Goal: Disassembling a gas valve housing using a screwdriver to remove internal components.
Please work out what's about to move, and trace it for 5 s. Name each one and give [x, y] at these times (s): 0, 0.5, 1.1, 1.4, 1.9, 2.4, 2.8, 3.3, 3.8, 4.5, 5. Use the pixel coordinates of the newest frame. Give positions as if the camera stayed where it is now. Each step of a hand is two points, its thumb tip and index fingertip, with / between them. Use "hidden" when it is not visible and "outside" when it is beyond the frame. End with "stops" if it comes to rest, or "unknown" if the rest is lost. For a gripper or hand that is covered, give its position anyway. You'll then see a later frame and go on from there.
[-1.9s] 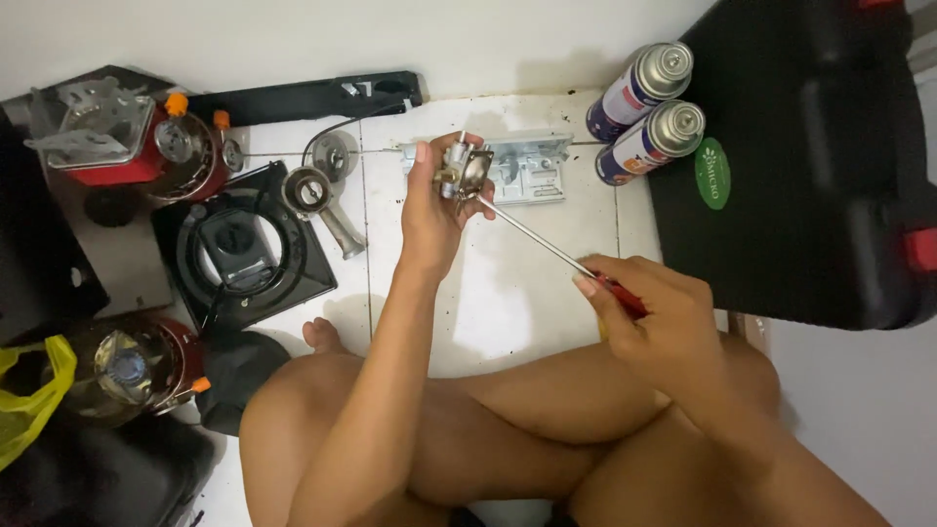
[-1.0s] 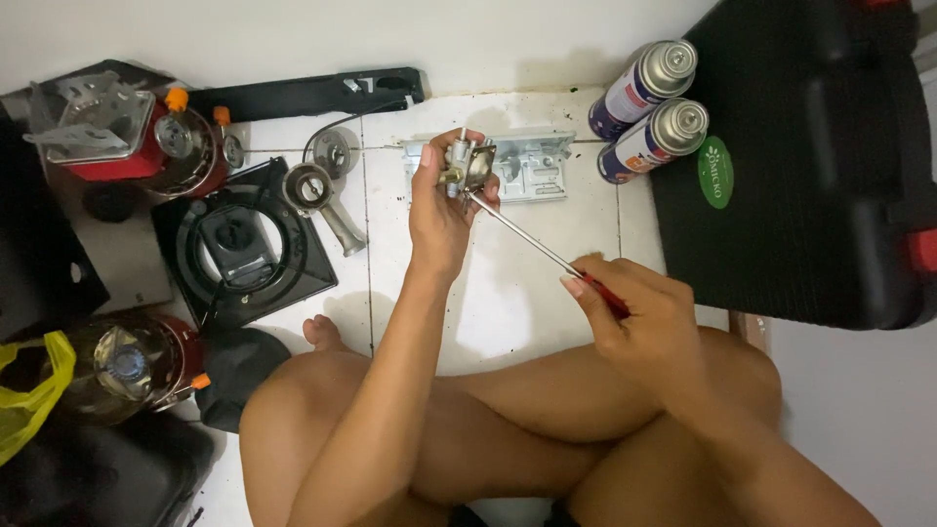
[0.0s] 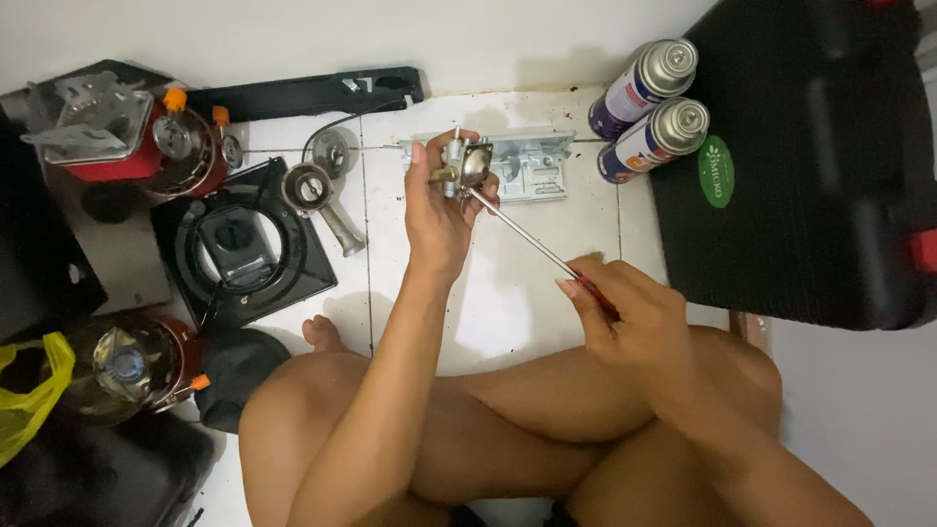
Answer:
silver gas valve housing: [464, 165] [466, 165] [459, 165] [457, 165] [446, 167] [440, 164] [440, 165] [437, 165] [436, 169] [449, 171] [437, 169]
red-handled screwdriver: [550, 256] [551, 255] [538, 257] [530, 264] [518, 257] [507, 257] [506, 259] [505, 260] [528, 246] [524, 246] [528, 238]
left hand: [411, 143]/[472, 133] [418, 141]/[474, 132] [414, 151]/[468, 136] [415, 150]/[464, 133] [408, 151]/[455, 138] [406, 147]/[447, 137] [409, 145]/[451, 136] [404, 147]/[447, 137] [417, 135]/[438, 139] [424, 137]/[455, 142] [432, 138]/[454, 143]
right hand: [568, 278]/[565, 261] [567, 278]/[565, 263] [559, 274]/[558, 273] [562, 273]/[545, 294] [543, 280]/[553, 271] [526, 276]/[523, 275] [527, 276]/[520, 280] [528, 273]/[516, 280] [554, 268]/[542, 273] [549, 268]/[535, 269] [540, 273]/[552, 251]

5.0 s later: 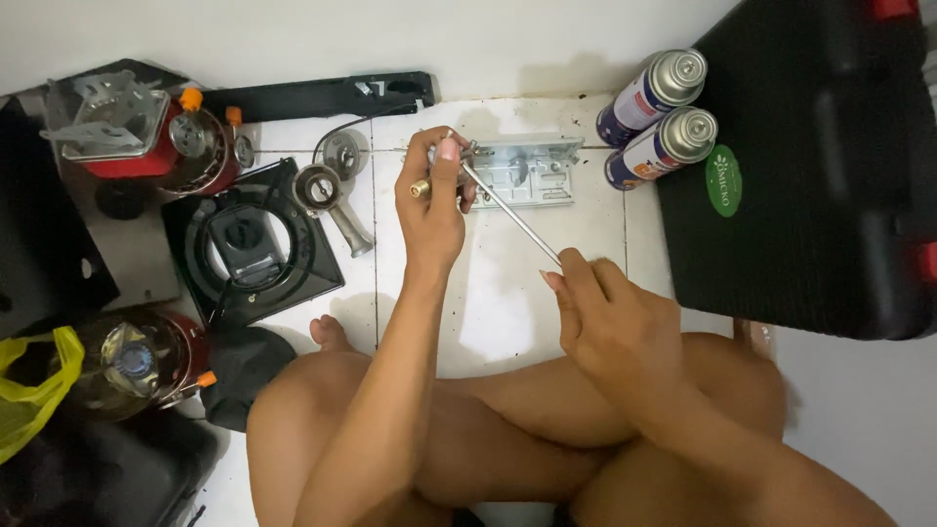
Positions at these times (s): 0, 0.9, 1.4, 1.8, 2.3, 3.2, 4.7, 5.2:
red-handled screwdriver: [536, 240] [549, 242] [546, 232] [553, 240] [558, 240] [573, 239] [570, 224] [553, 232]
left hand: [444, 139]/[465, 145] [453, 146]/[473, 152] [447, 137]/[468, 151] [465, 157]/[477, 160] [470, 159]/[484, 160] [481, 187]/[476, 146] [484, 185]/[473, 140] [485, 195]/[473, 156]
right hand: [548, 275]/[560, 253] [570, 281]/[588, 252] [570, 255]/[574, 241] [565, 264]/[570, 249] [585, 251]/[562, 264] [606, 296]/[596, 247] [600, 250]/[588, 212] [588, 261]/[572, 220]

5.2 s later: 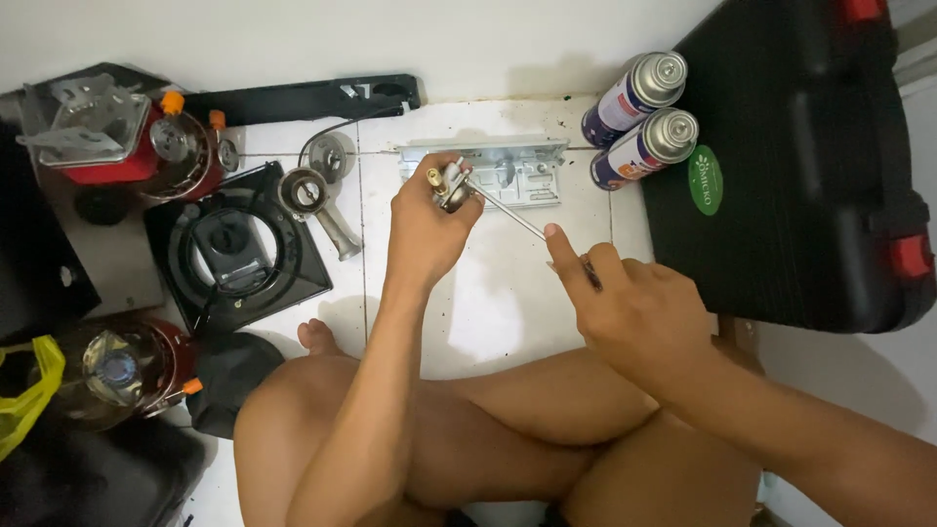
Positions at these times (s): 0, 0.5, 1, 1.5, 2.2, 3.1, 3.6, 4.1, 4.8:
silver gas valve housing: [451, 186] [455, 194] [459, 197] [453, 186] [467, 189] [461, 165] [454, 164] [463, 177] [463, 185]
red-handled screwdriver: [540, 236] [541, 255] [535, 260] [543, 255] [565, 282] [562, 275] [556, 271] [557, 269] [550, 289]
left hand: [474, 201]/[460, 163] [467, 207]/[461, 170] [467, 215]/[460, 176] [469, 209]/[467, 163] [474, 263]/[485, 155] [474, 219]/[427, 128] [475, 207]/[421, 127] [441, 180]/[445, 143] [451, 185]/[426, 162]
right hand: [575, 264]/[558, 224] [562, 279]/[555, 258] [547, 278]/[537, 259] [563, 279]/[546, 268] [593, 317]/[599, 301] [582, 318]/[567, 294] [575, 312]/[560, 292] [573, 310]/[560, 286] [573, 324]/[562, 300]

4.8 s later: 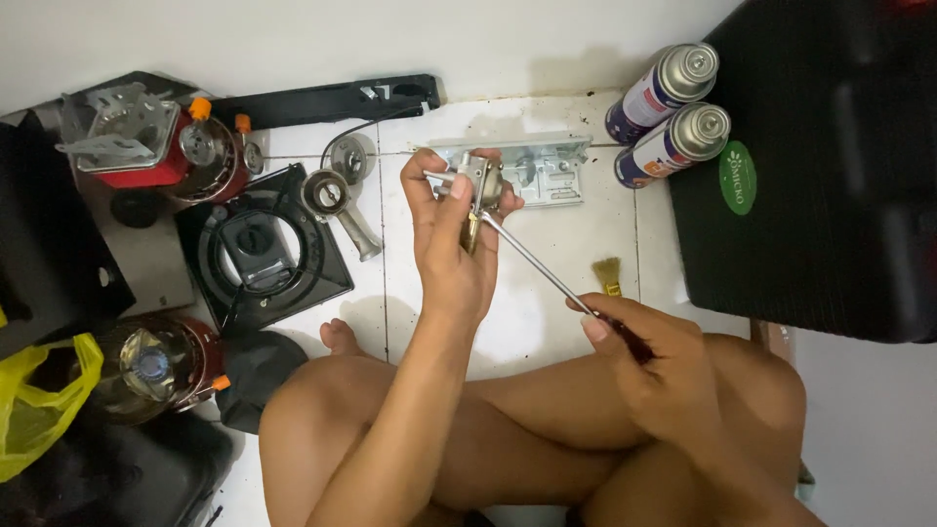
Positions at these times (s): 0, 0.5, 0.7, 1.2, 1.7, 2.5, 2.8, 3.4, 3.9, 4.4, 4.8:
red-handled screwdriver: [568, 293] [572, 291] [573, 292] [579, 295] [577, 291] [573, 248] [572, 250] [583, 247] [574, 251] [580, 237] [585, 236]
left hand: [464, 187]/[439, 164] [461, 185]/[441, 162] [461, 186]/[447, 159] [482, 196]/[454, 167] [473, 179]/[452, 160] [460, 161]/[444, 153] [455, 162]/[443, 152] [465, 170]/[447, 155] [451, 163]/[438, 153] stops
right hand: [592, 330]/[580, 304] [597, 329]/[583, 304] [594, 328]/[582, 305] [616, 319]/[591, 342] [589, 307]/[600, 338] [582, 270]/[610, 254] [597, 267]/[613, 267] [615, 256]/[612, 230] [596, 262]/[601, 246] [614, 245]/[633, 248] [621, 266]/[642, 221]

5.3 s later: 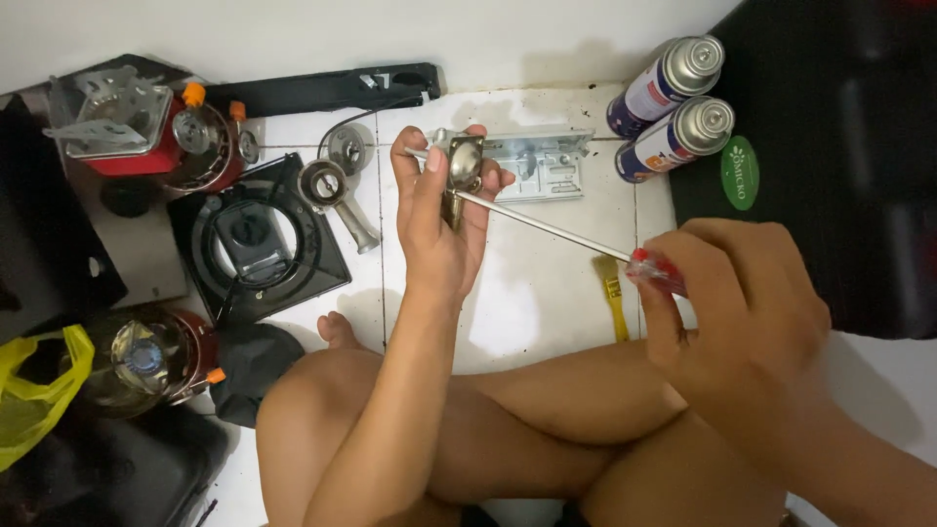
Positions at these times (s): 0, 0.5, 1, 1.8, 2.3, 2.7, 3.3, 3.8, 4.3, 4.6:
silver gas valve housing: [463, 164] [464, 165] [465, 165] [473, 164] [493, 187] [513, 204] [531, 223] [541, 259] [532, 279] [541, 275]
red-handled screwdriver: [593, 244] [592, 245] [596, 246] [601, 250] [638, 158] [626, 191] [640, 199] [653, 211] [576, 242] [585, 224]
small metal screw: [455, 192] [458, 192] [469, 194] [491, 184] [626, 18] [617, 87] [646, 97] [705, 113] [566, 177] [581, 150]
left hand: [437, 158]/[422, 139] [441, 158]/[423, 138] [455, 160]/[429, 137] [436, 163]/[434, 139] [442, 151]/[517, 162] [465, 163]/[509, 165] [472, 176]/[530, 176] [532, 206]/[548, 236] [540, 220]/[537, 257] [532, 194]/[551, 259]
right hand: [653, 279]/[653, 252] [616, 291]/[643, 238] [613, 280]/[646, 233] [637, 282]/[636, 262] [650, 213]/[641, 201] [638, 223]/[619, 222] [646, 238]/[622, 232] [572, 307]/[599, 226] [540, 325]/[547, 250] [544, 310]/[553, 248]

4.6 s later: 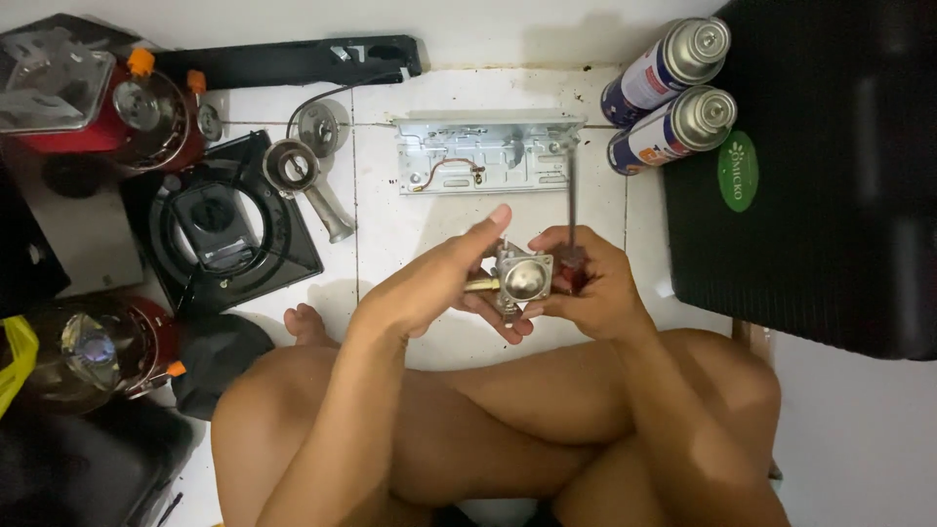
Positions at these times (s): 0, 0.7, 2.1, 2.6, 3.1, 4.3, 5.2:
silver gas valve housing: [523, 278] [555, 275] [535, 277] [457, 209] [441, 227] [398, 199] [413, 196]
red-handled screwdriver: [572, 222] [640, 205] [603, 212] [573, 205] [519, 248] [631, 213] [653, 308]
small metal screw: [571, 142] [690, 91] hidden [547, 115] [432, 201] hidden hidden
left hand: [513, 197]/[534, 261] [529, 302]/[544, 229] [482, 281]/[522, 202] [449, 200]/[442, 192] [413, 169]/[458, 203] [392, 169]/[411, 165] [408, 172]/[426, 167]
right hand: [526, 313]/[538, 247] [548, 314]/[571, 235] [536, 318]/[557, 248] [571, 265]/[550, 231] [550, 269]/[525, 265] [644, 238]/[637, 224] [679, 339]/[662, 363]

